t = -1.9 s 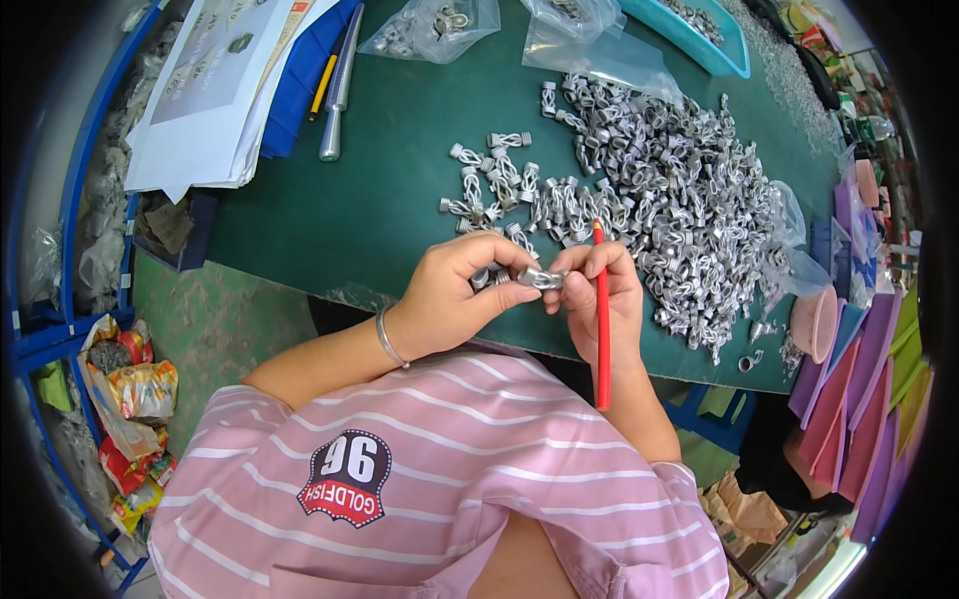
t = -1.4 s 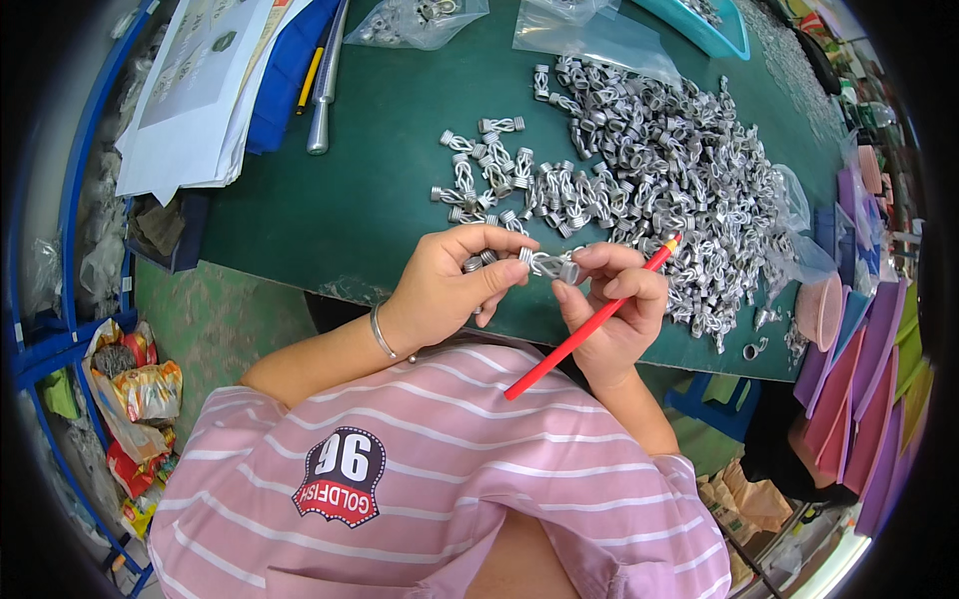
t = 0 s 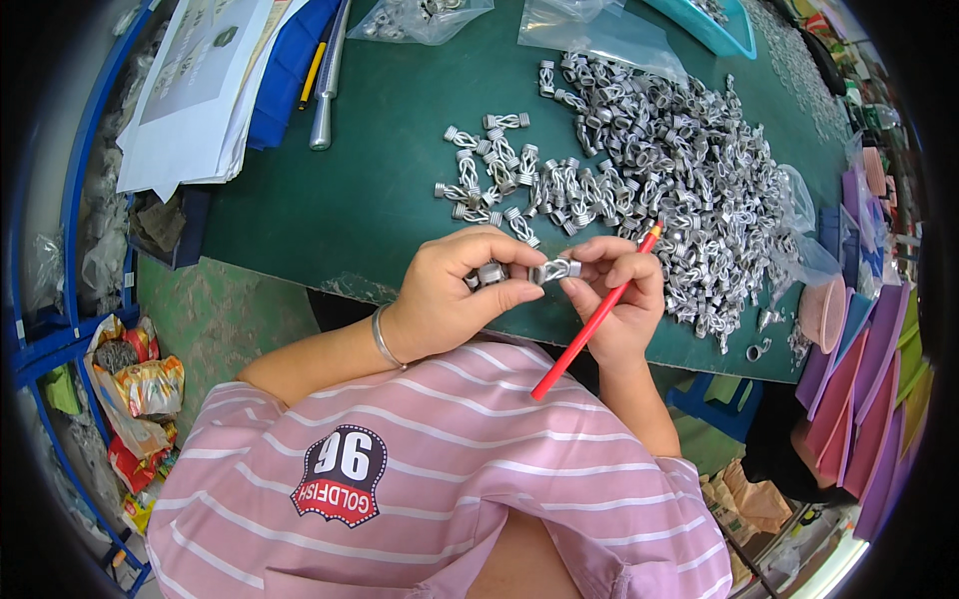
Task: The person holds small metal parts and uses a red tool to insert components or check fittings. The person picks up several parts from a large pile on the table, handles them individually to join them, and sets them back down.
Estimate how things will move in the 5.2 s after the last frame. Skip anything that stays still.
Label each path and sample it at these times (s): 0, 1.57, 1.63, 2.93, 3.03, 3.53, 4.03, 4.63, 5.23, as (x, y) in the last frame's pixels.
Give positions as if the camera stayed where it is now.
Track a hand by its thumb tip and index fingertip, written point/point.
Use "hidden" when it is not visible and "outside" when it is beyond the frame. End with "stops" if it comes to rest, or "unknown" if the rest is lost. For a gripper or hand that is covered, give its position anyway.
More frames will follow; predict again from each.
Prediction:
red pencil: (598, 313) (599, 309) (596, 307) (561, 302) (568, 305) (556, 315) (512, 239) (558, 305) (557, 306)
silver openwork metal part: hidden (544, 259) (541, 263) (448, 260) (450, 266) (438, 278) (407, 243) (440, 275) (446, 268)
silver openwork metal part: (521, 228) (521, 228) (521, 228) (495, 266) (499, 271) (467, 257) (411, 236) (453, 269) (459, 261)
left hand: (529, 291)/(533, 262) (418, 330)/(413, 323) (408, 341)/(400, 336) (490, 281)/(487, 250) (497, 287)/(495, 260) (457, 237)/(478, 222) (448, 236)/(446, 216) (496, 294)/(495, 260) (494, 272)/(502, 248)
right hand: (565, 284)/(607, 279) (561, 272)/(590, 263) (556, 275)/(587, 265) (527, 262)/(555, 264) (528, 266)/(555, 265) (516, 269)/(547, 276) (514, 228)/(513, 220) (524, 278)/(554, 270) (521, 286)/(570, 271)

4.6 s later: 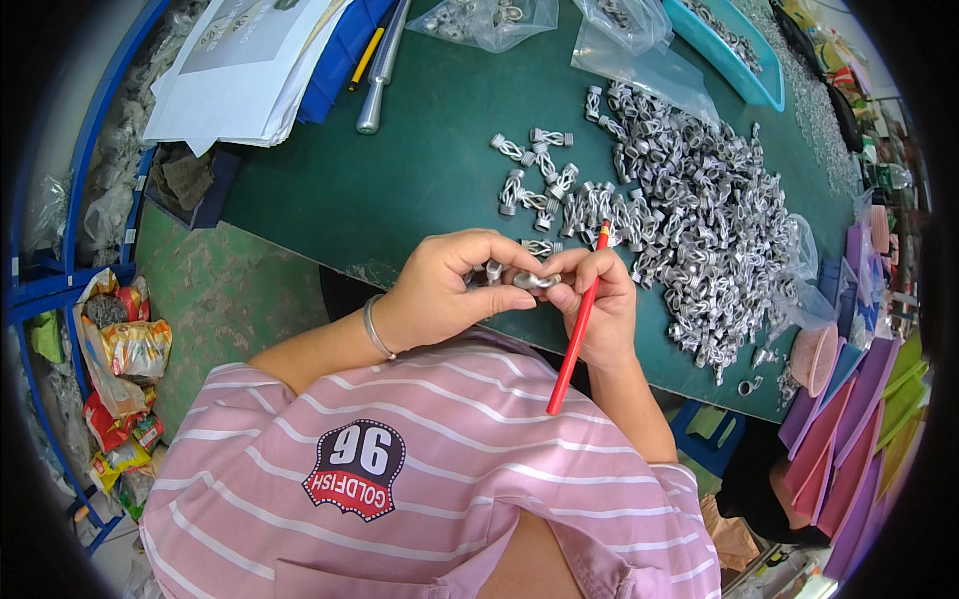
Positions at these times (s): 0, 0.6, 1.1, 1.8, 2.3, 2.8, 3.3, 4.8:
red pencil: (580, 319) (582, 319) (571, 281) (587, 295) (595, 293) (592, 305) (595, 311) (545, 241)
silver openwork metal part: (536, 280) (547, 279) (440, 304) hidden hidden hidden hidden hidden
silver openwork metal part: (541, 249) (541, 249) (541, 249) (560, 258) (565, 257) (549, 273) (554, 266) hidden
left hand: (526, 300)/(529, 268) (524, 280)/(533, 258) (442, 311)/(455, 318) (488, 306)/(492, 292) (422, 343)/(432, 328) (545, 249)/(551, 240) (544, 271)/(554, 245) (506, 227)/(517, 162)
right hand: (552, 289)/(580, 285) (550, 296)/(598, 288) (569, 259)/(583, 261) (574, 258)/(596, 262) (574, 254)/(592, 257) (568, 273)/(587, 267) (568, 276)/(598, 271) (546, 235)/(557, 220)

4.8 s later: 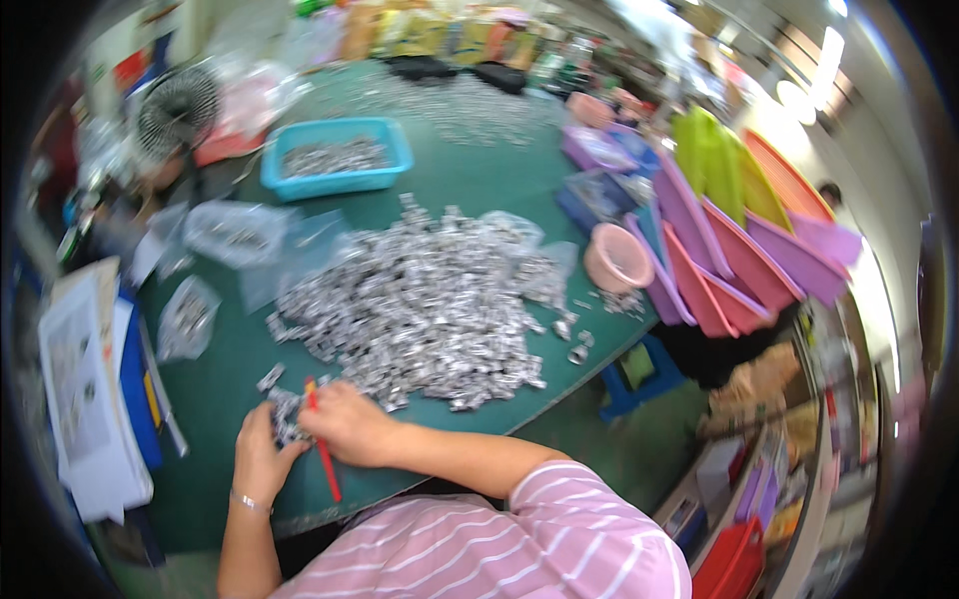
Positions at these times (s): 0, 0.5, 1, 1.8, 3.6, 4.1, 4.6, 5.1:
red pencil: (322, 440) (326, 435) (346, 447) (382, 437) (380, 447) (420, 422) (381, 431) (399, 459)
silver openwork metal part: hidden hidden hidden hidden (324, 428) (215, 383) hidden hidden
handful of silver metal parts: hidden hidden hidden (307, 466) (300, 447) (299, 447) (299, 448) (320, 463)
silver openwork metal part: hidden hidden hidden hidden hidden hidden (353, 417) (351, 450)
left hand: (304, 447)/(272, 405) (284, 435)/(266, 407) (296, 436)/(284, 411) (327, 453)/(325, 446) (314, 433)/(312, 419) (208, 354)/(215, 347) (319, 435)/(317, 422) (351, 462)/(342, 440)
right hand: (322, 435)/(314, 423) (323, 428)/(324, 418) (347, 437)/(351, 428) (383, 427)/(381, 422) (352, 428)/(368, 429) (401, 398)/(414, 399) (372, 420)/(378, 414) (370, 445)/(384, 432)

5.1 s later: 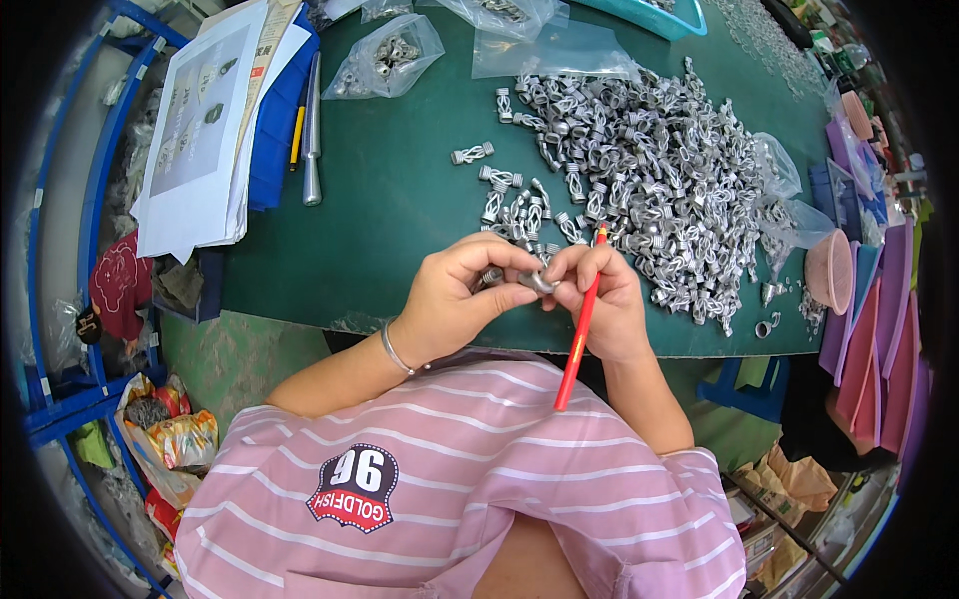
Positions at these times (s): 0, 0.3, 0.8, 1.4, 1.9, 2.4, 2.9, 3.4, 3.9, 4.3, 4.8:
red pencil: (581, 320) (583, 310) (598, 331) (573, 304) (575, 365) (578, 387) (638, 378) (601, 323) (604, 319) (595, 372) (578, 375)
handful of silver metal parts: (490, 277) (489, 272) (485, 298) (488, 312) (497, 325) (497, 336) (488, 359) hidden hidden hidden hidden
silver openwork metal part: (536, 280) (551, 276) (495, 286) hidden hidden hidden hidden hidden hidden hidden hidden
silver openwork metal part: hidden hidden hidden (561, 277) (547, 324) (549, 341) hidden hidden hidden hidden hidden
silver openwork metal part: hidden hidden hidden hidden (586, 279) (586, 279) (586, 279) (586, 279) (595, 282) (549, 333) (537, 346)
left hand: (528, 295)/(534, 264) (524, 285)/(527, 261) (500, 243)/(524, 250) (519, 313)/(522, 299) (536, 334)/(538, 312) (524, 340)/(537, 322) (501, 336)/(511, 336) (480, 351)/(478, 350) (493, 365)/(500, 358) (532, 350)/(537, 323) (535, 359)/(539, 332)
right hand: (559, 287)/(584, 281) (556, 296)/(601, 285) (583, 279)/(613, 292) (566, 282)/(582, 281) (560, 335)/(585, 329) (555, 360)/(601, 355) (640, 327)/(657, 337) (598, 303)/(617, 305) (606, 289)/(620, 295) (576, 329)/(601, 331) (556, 344)/(587, 339)

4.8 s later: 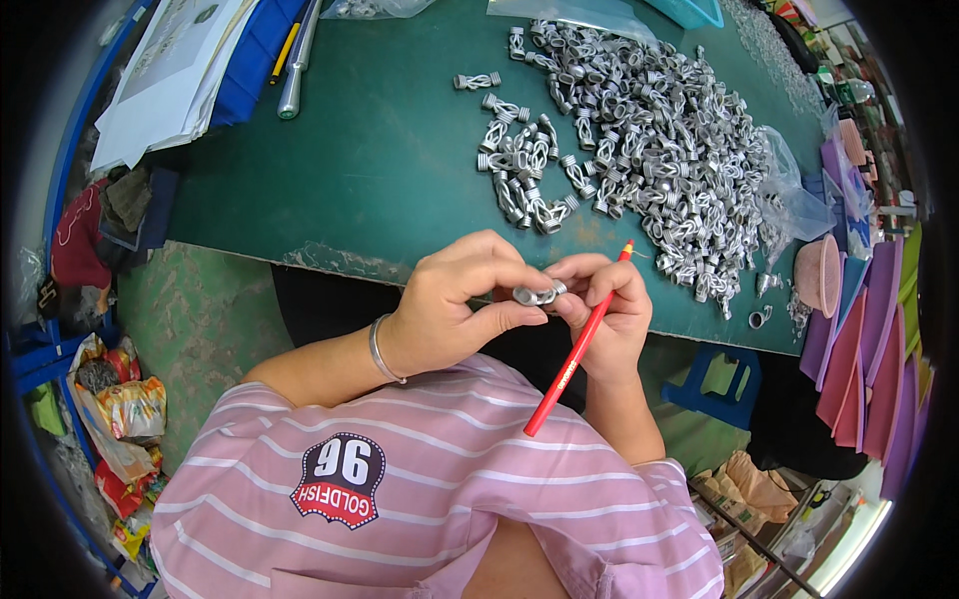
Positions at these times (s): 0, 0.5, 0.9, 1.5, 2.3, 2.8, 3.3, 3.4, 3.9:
red pencil: (580, 340) (573, 344) (566, 278) (563, 268) (577, 319) (588, 309) (609, 311) (602, 322) (576, 338)
silver openwork metal part: (539, 294) (547, 287) (463, 269) (455, 251) (483, 266) (470, 283) (477, 253) (484, 262) (484, 262)
silver openwork metal part: hidden hidden hidden (554, 215) (560, 265) (491, 280) hidden hidden hidden
silver openwork metal part: hidden hidden hidden hidden (561, 217) (561, 217) (553, 248) (546, 264) (545, 272)
left hand: (532, 314)/(541, 279) (521, 272)/(542, 268) (474, 219)/(514, 209) (469, 208)/(488, 198) (530, 278)/(531, 251) (506, 241)/(522, 237) (526, 262)/(522, 239) (536, 278)/(531, 252) (523, 265)/(536, 249)
right hand: (555, 301)/(592, 297) (546, 304)/(597, 310) (560, 242)/(589, 250) (559, 234)/(583, 244) (558, 278)/(608, 278) (572, 249)/(607, 263) (586, 249)/(611, 256) (572, 267)/(600, 270) (545, 300)/(604, 308)

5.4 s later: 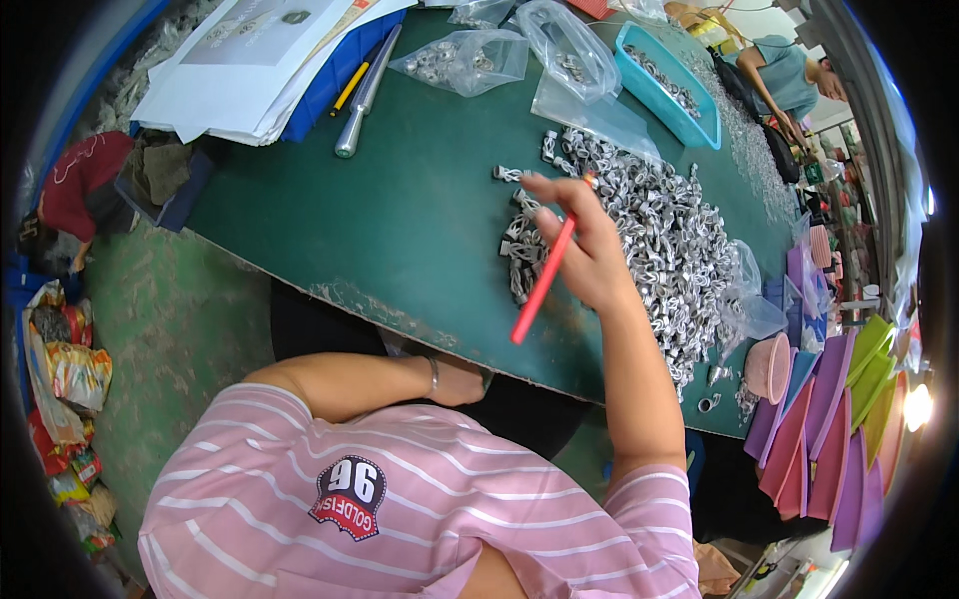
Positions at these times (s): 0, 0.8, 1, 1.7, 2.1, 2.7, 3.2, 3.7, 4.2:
red pencil: (551, 262) (579, 302) (548, 257) (580, 311) (549, 376) (551, 391) (554, 401) (545, 350) (579, 397)
silver openwork metal part: hidden hidden hidden hidden (532, 343) (534, 356) (538, 353) (464, 327) (477, 326)
silver openwork metal part: hidden hidden hidden hidden hidden (523, 312) (523, 312) (523, 312) (540, 344)
left hand: (462, 395)/(463, 388) (470, 429)/(478, 410) (492, 360)/(494, 342) (508, 318)/(510, 289) (512, 346)/(526, 317) (521, 371)/(532, 342) (516, 344)/(527, 338) (490, 283)/(476, 311) (518, 351)/(523, 319)
right hand: (539, 215)/(542, 191) (575, 279)/(587, 267) (558, 255)/(573, 244) (588, 281)/(610, 282) (554, 341)/(574, 338) (542, 364)/(576, 363) (539, 369)/(585, 376) (539, 339)/(559, 336) (568, 343)/(587, 348)

